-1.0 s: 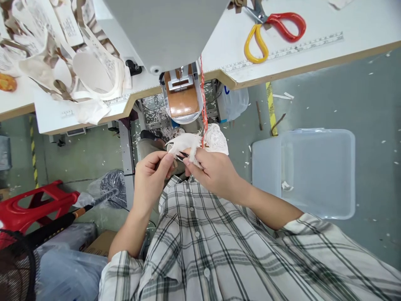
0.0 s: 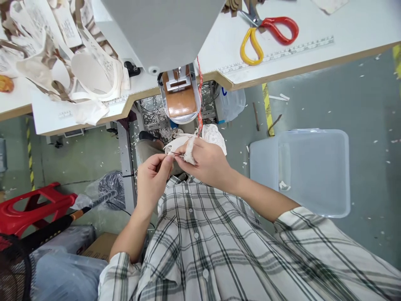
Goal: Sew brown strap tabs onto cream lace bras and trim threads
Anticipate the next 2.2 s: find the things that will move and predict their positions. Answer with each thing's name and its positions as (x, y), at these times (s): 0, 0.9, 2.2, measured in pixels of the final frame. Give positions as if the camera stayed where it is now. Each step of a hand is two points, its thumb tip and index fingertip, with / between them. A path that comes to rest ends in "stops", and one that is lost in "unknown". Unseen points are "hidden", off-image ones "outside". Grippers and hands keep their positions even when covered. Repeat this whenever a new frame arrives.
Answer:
cream fabric piece with brown strap: (177, 146) (189, 158) hidden
left hand: (171, 157)/(174, 164) (183, 157)/(174, 172) unknown
right hand: (177, 157)/(176, 153) (198, 161)/(196, 139) outside

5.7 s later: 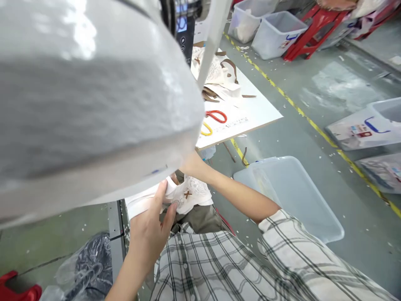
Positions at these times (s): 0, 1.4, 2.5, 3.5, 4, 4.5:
cream fabric piece with brown strap: (150, 201) (159, 195) (184, 219) (183, 224) (181, 224) (178, 219)
left hand: (172, 205)/(165, 183) (182, 214)/(156, 190) (185, 234)/(191, 244) (182, 244)/(193, 258) (183, 244)/(189, 255) (169, 221)/(170, 219)
right hand: (161, 155)/(158, 153) (175, 196)/(177, 178) (200, 227)/(202, 233) (199, 243)/(197, 246) (196, 242)/(192, 244) (184, 202)/(185, 198)

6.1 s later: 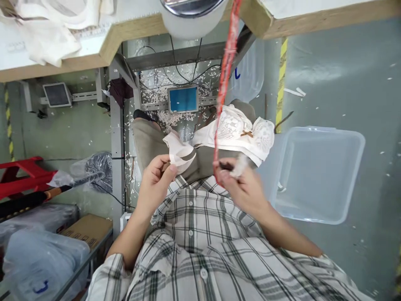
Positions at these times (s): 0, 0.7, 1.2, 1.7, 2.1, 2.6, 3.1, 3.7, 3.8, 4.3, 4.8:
cream fabric piece with brown strap: (178, 150) (181, 147) (182, 147) (183, 147) (185, 145) (190, 146) stops
thread snips on red cord: (285, 151) (194, 168) (193, 168) (192, 166) (192, 164) (197, 163) (195, 162) (198, 163) (198, 163) (198, 165) (200, 167)
left hand: (175, 164)/(178, 161) (180, 165)/(181, 161) (180, 166)/(180, 162) (180, 166)/(182, 164) (182, 164)/(183, 165) (187, 165)/(188, 165) (186, 163)/(186, 165) (188, 167)/(187, 167) (188, 165)/(187, 164) (187, 164)/(186, 162) (190, 168)/(189, 166)

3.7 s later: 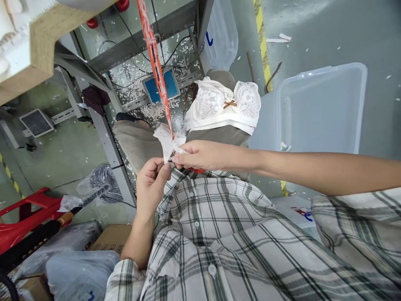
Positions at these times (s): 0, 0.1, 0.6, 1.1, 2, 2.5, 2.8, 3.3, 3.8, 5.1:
thread snips on red cord: (177, 157) (177, 157) (177, 159) (180, 160) (177, 164) (177, 164) (177, 162) (180, 166) stops
right hand: (171, 160)/(183, 167) (169, 159)/(181, 166) (170, 156)/(180, 168) (172, 161)/(184, 168) (171, 158)/(184, 176) (171, 158)/(189, 173) (173, 159)/(189, 170) (173, 159)/(183, 170) stops

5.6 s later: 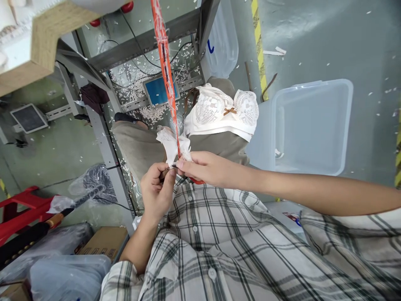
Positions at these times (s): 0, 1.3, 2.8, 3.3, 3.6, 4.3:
thread snips on red cord: (182, 171) (180, 168) (185, 168) (181, 164) (180, 164) (183, 161)
right hand: (173, 163)/(185, 176) (173, 167)/(189, 171) (182, 171)/(186, 168) (177, 171)/(186, 163) (177, 170)/(186, 163) (179, 162)/(183, 170)

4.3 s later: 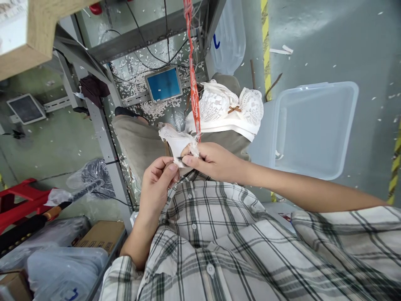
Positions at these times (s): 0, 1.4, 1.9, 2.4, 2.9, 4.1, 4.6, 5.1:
cream fabric piece with brown strap: (175, 141) (178, 142) (178, 142) (172, 143) (173, 142) (174, 142) (190, 139) hidden
thread snips on red cord: (187, 158) (202, 134) (211, 131) (226, 103) (228, 102) (228, 102) (228, 102) hidden
left hand: (176, 163)/(179, 164) (177, 161)/(181, 164) (175, 159)/(179, 164) (165, 155)/(175, 161) (170, 161)/(178, 158) (171, 160)/(180, 156) (161, 167)/(154, 151) unknown
right hand: (181, 159)/(185, 167) (194, 137)/(195, 148) (206, 133)/(202, 135) (219, 123)/(225, 98) (185, 166)/(182, 159) (185, 159)/(179, 156) (192, 137)/(192, 142) unknown

